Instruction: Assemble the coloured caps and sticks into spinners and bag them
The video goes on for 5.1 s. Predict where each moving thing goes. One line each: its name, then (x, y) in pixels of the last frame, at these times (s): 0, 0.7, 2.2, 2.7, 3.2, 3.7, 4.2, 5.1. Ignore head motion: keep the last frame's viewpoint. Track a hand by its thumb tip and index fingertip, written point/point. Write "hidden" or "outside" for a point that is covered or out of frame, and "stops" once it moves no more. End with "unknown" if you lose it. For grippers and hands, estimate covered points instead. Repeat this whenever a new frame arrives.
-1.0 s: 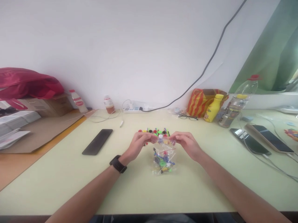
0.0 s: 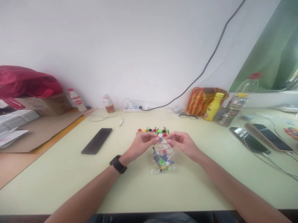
clear zip bag of coloured spinners: (163, 157) (162, 160) (163, 153) (162, 152) (161, 150) (161, 151) (163, 153) (164, 155)
left hand: (160, 140)/(160, 139) (162, 141)/(162, 142) (157, 141)/(158, 140) (157, 140)/(155, 140) (157, 140)/(157, 137) (156, 141)/(156, 142) (161, 143)/(161, 141) (160, 144)/(156, 148)
right hand: (167, 141)/(166, 140) (164, 141)/(164, 144) (170, 140)/(167, 140) (169, 138)/(168, 139) (168, 139)/(167, 136) (170, 139)/(167, 140) (166, 142)/(164, 143) (171, 147)/(172, 149)

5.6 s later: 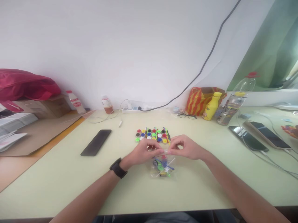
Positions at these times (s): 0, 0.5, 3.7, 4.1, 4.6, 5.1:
clear zip bag of coloured spinners: (163, 165) (164, 163) (209, 129) stops
yellow cap: (165, 141) (165, 141) (165, 141) (165, 141) (165, 148) (165, 152)
left hand: (165, 152)/(163, 156) (162, 150)/(156, 155) unknown
right hand: (167, 154)/(168, 155) (169, 153)/(174, 156) (170, 144)/(174, 146) (168, 145)/(170, 147) (170, 144)/(173, 148) (171, 143)/(173, 147)

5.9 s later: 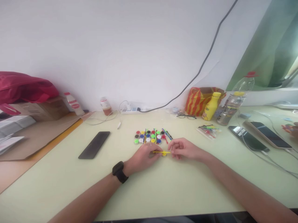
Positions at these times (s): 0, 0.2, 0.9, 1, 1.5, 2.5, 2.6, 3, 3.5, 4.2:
left hand: (160, 154)/(163, 155) (161, 155)/(164, 154) (163, 163)/(165, 160) (163, 163)/(165, 160) (158, 151)/(160, 142) (152, 149)/(158, 138) (152, 146)/(159, 139) (151, 142)/(156, 139) (157, 149)/(163, 144) (157, 147)/(163, 145)
right hand: (170, 153)/(169, 152) (170, 153)/(170, 154) (169, 156)/(171, 156) (168, 155)/(171, 155) (175, 141)/(177, 150) (186, 143)/(191, 150) (184, 144)/(188, 149) (180, 134)/(184, 141) (173, 139)/(173, 140) (172, 140)/(173, 143)

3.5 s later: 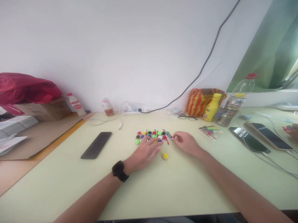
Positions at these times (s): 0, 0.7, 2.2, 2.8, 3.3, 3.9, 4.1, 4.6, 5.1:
yellow stick: (165, 155) (165, 155) (165, 155) (165, 155) (174, 155) (194, 153) stops
blue cap: (160, 141) (160, 141) (163, 142) (160, 140) (156, 136) (162, 146) stops
blue stick: (168, 135) (169, 134) (172, 129) (178, 146) (185, 138) (192, 130) (185, 135) (162, 150) (163, 148)
left hand: (159, 149)/(165, 145) (159, 147)/(165, 145) (161, 148)/(167, 146) (157, 143)/(163, 144) (159, 143)/(157, 141) (161, 146)/(163, 144) (161, 146)/(164, 144) (159, 143)/(164, 145) (164, 152)/(164, 146)
right hand: (174, 139)/(175, 141) (173, 140)/(174, 143) (178, 131)/(176, 130) (172, 143)/(168, 141) (180, 159)/(182, 158) (190, 135)/(188, 134) (178, 136)/(176, 136) (168, 141)/(170, 141) (166, 144)/(168, 145)

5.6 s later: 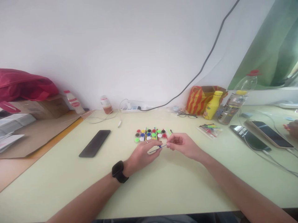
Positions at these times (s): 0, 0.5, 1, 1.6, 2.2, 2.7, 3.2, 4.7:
left hand: (160, 150)/(164, 146) (162, 150)/(164, 148) (159, 144)/(159, 141) (160, 145)/(160, 141) (161, 147)/(161, 143) (159, 144)/(160, 141) (156, 140)/(158, 139) (161, 145)/(161, 143)
right hand: (166, 145)/(167, 146) (166, 144)/(166, 144) (169, 145)/(162, 134) (168, 139)/(170, 145) (165, 146)/(166, 150) (169, 141)/(181, 155) (180, 127)/(185, 136) (175, 140)/(179, 145)

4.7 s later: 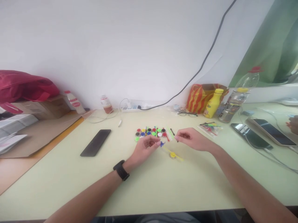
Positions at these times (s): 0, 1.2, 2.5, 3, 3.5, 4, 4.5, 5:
yellow cap: (173, 155) (173, 155) (199, 148) (199, 145) (199, 142) (199, 142) hidden hidden
yellow stick: (174, 155) (174, 155) (200, 148) (200, 146) (201, 144) (201, 144) hidden hidden
blue cap: (162, 144) (164, 151) hidden hidden hidden hidden hidden hidden
blue stick: (162, 144) (167, 151) (189, 142) (194, 140) (201, 138) stops
left hand: (161, 144)/(161, 142) (165, 153)/(166, 153) (163, 149)/(164, 151) (163, 153)/(165, 155) (164, 153)/(167, 156) (164, 154)/(167, 156) (164, 154)/(166, 155) (162, 151)/(165, 152)
right hand: (175, 139)/(179, 144) (176, 154)/(170, 152) (192, 143)/(194, 143) (178, 138)/(175, 137) (169, 146)/(168, 147) (176, 138)/(173, 139) (179, 133)/(176, 135) (180, 135)/(176, 137)

